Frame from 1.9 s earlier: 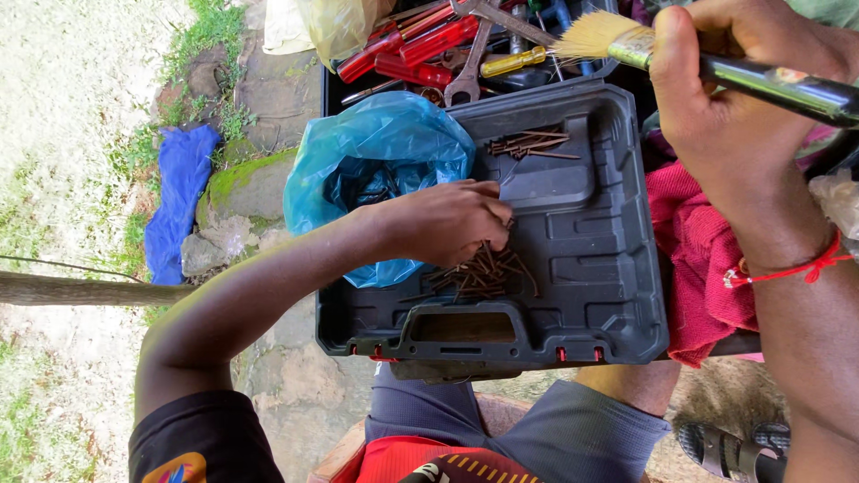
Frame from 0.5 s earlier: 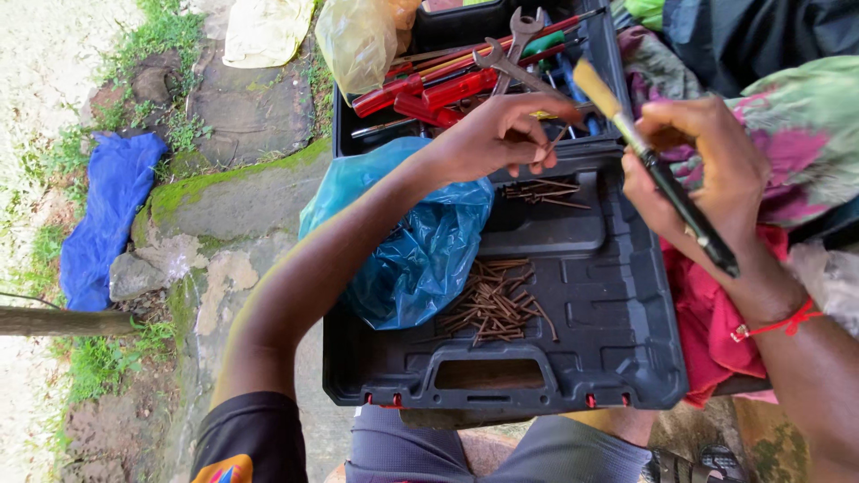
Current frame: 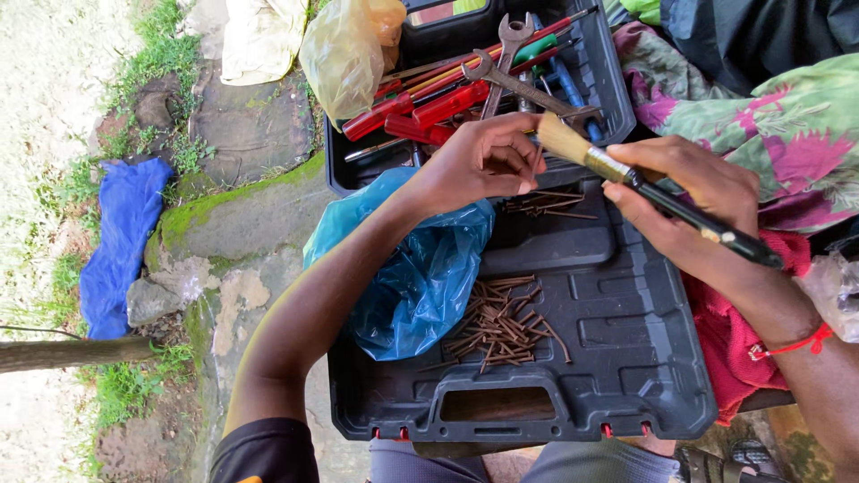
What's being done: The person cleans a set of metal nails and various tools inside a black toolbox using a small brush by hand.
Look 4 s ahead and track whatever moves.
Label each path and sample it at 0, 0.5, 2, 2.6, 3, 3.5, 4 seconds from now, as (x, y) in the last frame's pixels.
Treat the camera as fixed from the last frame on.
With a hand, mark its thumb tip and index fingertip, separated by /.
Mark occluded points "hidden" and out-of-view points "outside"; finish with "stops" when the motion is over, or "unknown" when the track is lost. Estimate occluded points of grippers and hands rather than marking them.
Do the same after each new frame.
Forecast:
paintbrush with black handle: (658, 196) (644, 205) (668, 224) (708, 219) (710, 210) (704, 236) (678, 231)
left hand: (526, 191)/(550, 128) (533, 203)/(553, 154) (527, 220)/(556, 159) (529, 222)/(561, 153) (530, 219)/(560, 146) stops
right hand: (609, 187)/(619, 152) (602, 206)/(604, 163) (614, 212)/(619, 181) (637, 209)/(626, 193) (649, 213)/(629, 197) (629, 224)/(620, 212) (621, 218)/(618, 196)

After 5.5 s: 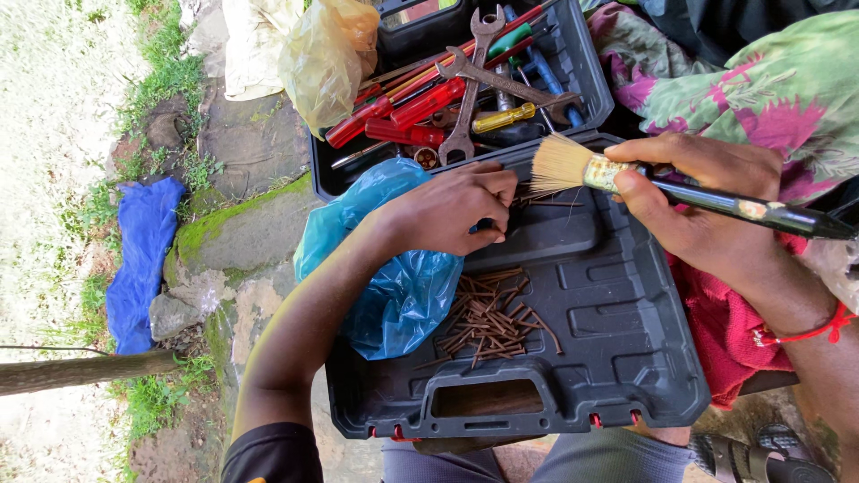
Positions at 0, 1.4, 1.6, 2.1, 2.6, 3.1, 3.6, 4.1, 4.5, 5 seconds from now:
paintbrush with black handle: (687, 196) (674, 206) (673, 206) (669, 206) (667, 206) (667, 209) (661, 206) (658, 201) (626, 215) (627, 203)
left hand: (495, 242)/(493, 233) (477, 235)/(480, 228) (451, 239)/(460, 224) (489, 231)/(480, 219) (490, 232)/(494, 215) (450, 227)/(450, 199) (481, 195)/(484, 186) (507, 168)/(501, 155) (497, 173)/(496, 162) (500, 156)/(501, 149)
right hand: (622, 171)/(622, 150) (602, 184)/(605, 163) (602, 185)/(605, 163) (599, 183)/(600, 166) (595, 185)/(599, 166) (596, 187)/(599, 168) (595, 187)/(598, 164) (603, 188)/(618, 147) (589, 198)/(593, 167) (586, 191)/(590, 159)

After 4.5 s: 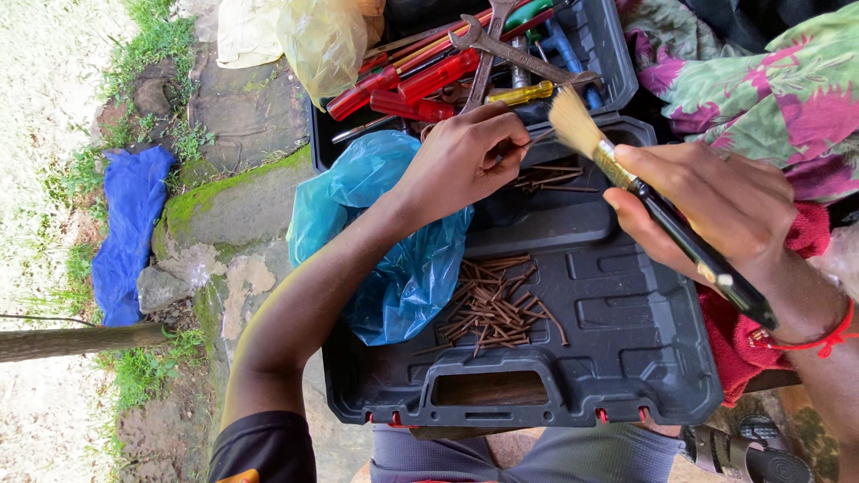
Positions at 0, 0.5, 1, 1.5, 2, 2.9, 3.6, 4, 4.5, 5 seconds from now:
paintbrush with black handle: (658, 209) (660, 196) (686, 153) (657, 201) (667, 231) (728, 174) (719, 181) (718, 173) (673, 169) (651, 194)
rusty nail: (540, 138) (538, 135) (544, 139) (526, 127) (536, 126) (562, 168) (564, 168) (564, 168) hidden hidden
bent rusty nail: hidden hidden hidden hidden hidden hidden (502, 287) (531, 170) (530, 157) (528, 153)
left hand: (513, 158)/(514, 146) (518, 139)/(519, 132) (519, 142)/(517, 143) (515, 127)/(514, 141) (518, 124)/(514, 146) (540, 193)/(535, 181) (495, 290)/(508, 290) (524, 162)/(533, 161) (521, 154)/(536, 136) (525, 170)/(530, 140)
right hand: (617, 189)/(626, 155) (615, 181)/(623, 146) (622, 145)/(658, 101) (602, 189)/(611, 152) (597, 202)/(593, 183) (682, 151)/(698, 124) (673, 160)/(679, 130) (656, 156)/(690, 114) (616, 161)/(636, 125) (589, 192)/(597, 153)

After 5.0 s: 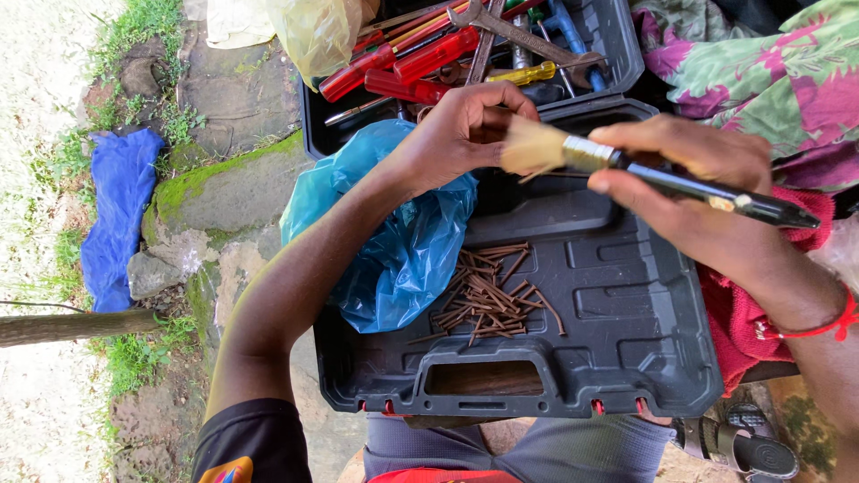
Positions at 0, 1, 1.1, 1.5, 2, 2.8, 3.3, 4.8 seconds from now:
paintbrush with black handle: (658, 178) (670, 187) (693, 153) (658, 202) (654, 208) (665, 165) (669, 173) (715, 150)
left hand: (527, 153)/(533, 123) (523, 151)/(540, 122) (521, 154)/(540, 122) (521, 154)/(538, 124) (523, 147)/(535, 126) (526, 144)/(531, 139) (527, 150)/(531, 147) (528, 145)/(542, 149)
right hand: (593, 176)/(603, 135) (600, 184)/(591, 159) (632, 137)/(637, 113) (588, 217)/(581, 185) (592, 224)/(581, 199) (611, 158)/(618, 125) (612, 165)/(607, 141) (663, 133)/(682, 115)

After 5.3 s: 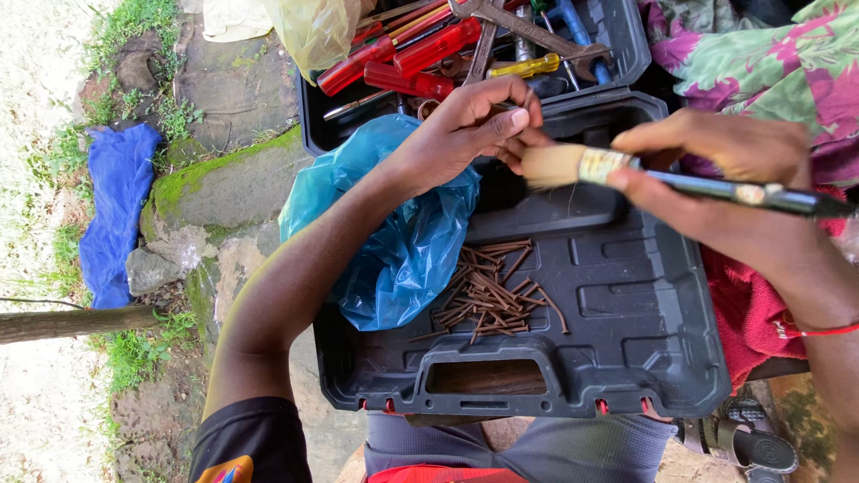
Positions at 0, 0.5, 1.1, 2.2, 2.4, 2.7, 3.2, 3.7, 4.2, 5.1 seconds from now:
paintbrush with black handle: (682, 184) (661, 211) (666, 164) (707, 152) (726, 141) (738, 138) (741, 141) (706, 182) (700, 179) (694, 153)
rusty nail: hidden hidden hidden hidden hidden hidden hidden hidden (510, 290) (525, 186)
left hand: (522, 111)/(535, 120) (528, 135)/(549, 133) (533, 154)/(556, 137) (525, 156)/(549, 132) (536, 150)/(542, 124) (538, 141)/(552, 127) (528, 232)/(534, 215) (488, 317)/(521, 289) (496, 297)/(518, 291) (521, 157)/(536, 146)
right hand: (622, 179)/(625, 152) (596, 222)/(601, 180) (619, 169)/(646, 129) (660, 153)/(668, 125) (680, 129)/(693, 106) (692, 123)/(702, 102) (720, 130)/(733, 111) (663, 159)/(670, 127) (663, 157)/(669, 123) (661, 162)/(672, 130)

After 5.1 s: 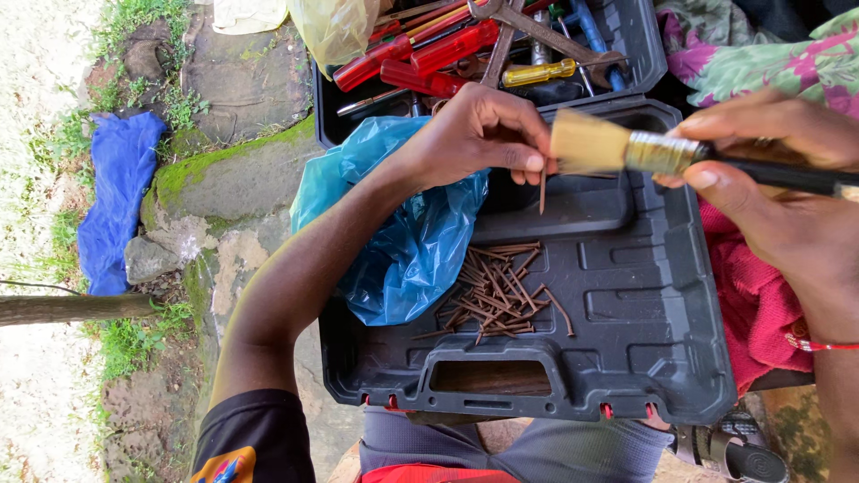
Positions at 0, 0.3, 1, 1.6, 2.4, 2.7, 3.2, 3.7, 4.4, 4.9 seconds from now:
paintbrush with black handle: (718, 164) (712, 177) (716, 177) (681, 226) (682, 205) (679, 234) (710, 245) (734, 168) (668, 171) (671, 177)
rusty nail: (542, 190) (554, 176) (544, 175) (532, 182) (529, 172) (542, 168) (543, 172) (554, 183) (563, 159) (570, 141)
left hand: (540, 161)/(554, 151) (544, 151)/(553, 144) (542, 145)/(558, 138) (542, 145)/(552, 143) (541, 135)/(552, 135) (543, 133)/(553, 129) (546, 136)/(549, 140) (542, 151)/(548, 147) (545, 162)/(546, 152) (544, 160)/(527, 143)
right hand: (684, 171)/(696, 140) (668, 157)/(677, 138) (651, 171)/(676, 135) (628, 226)/(642, 191) (618, 208)/(635, 157) (607, 239)/(623, 201) (623, 236)/(630, 205) (686, 166)/(692, 144) (679, 171)/(666, 146) (664, 175)/(655, 144)

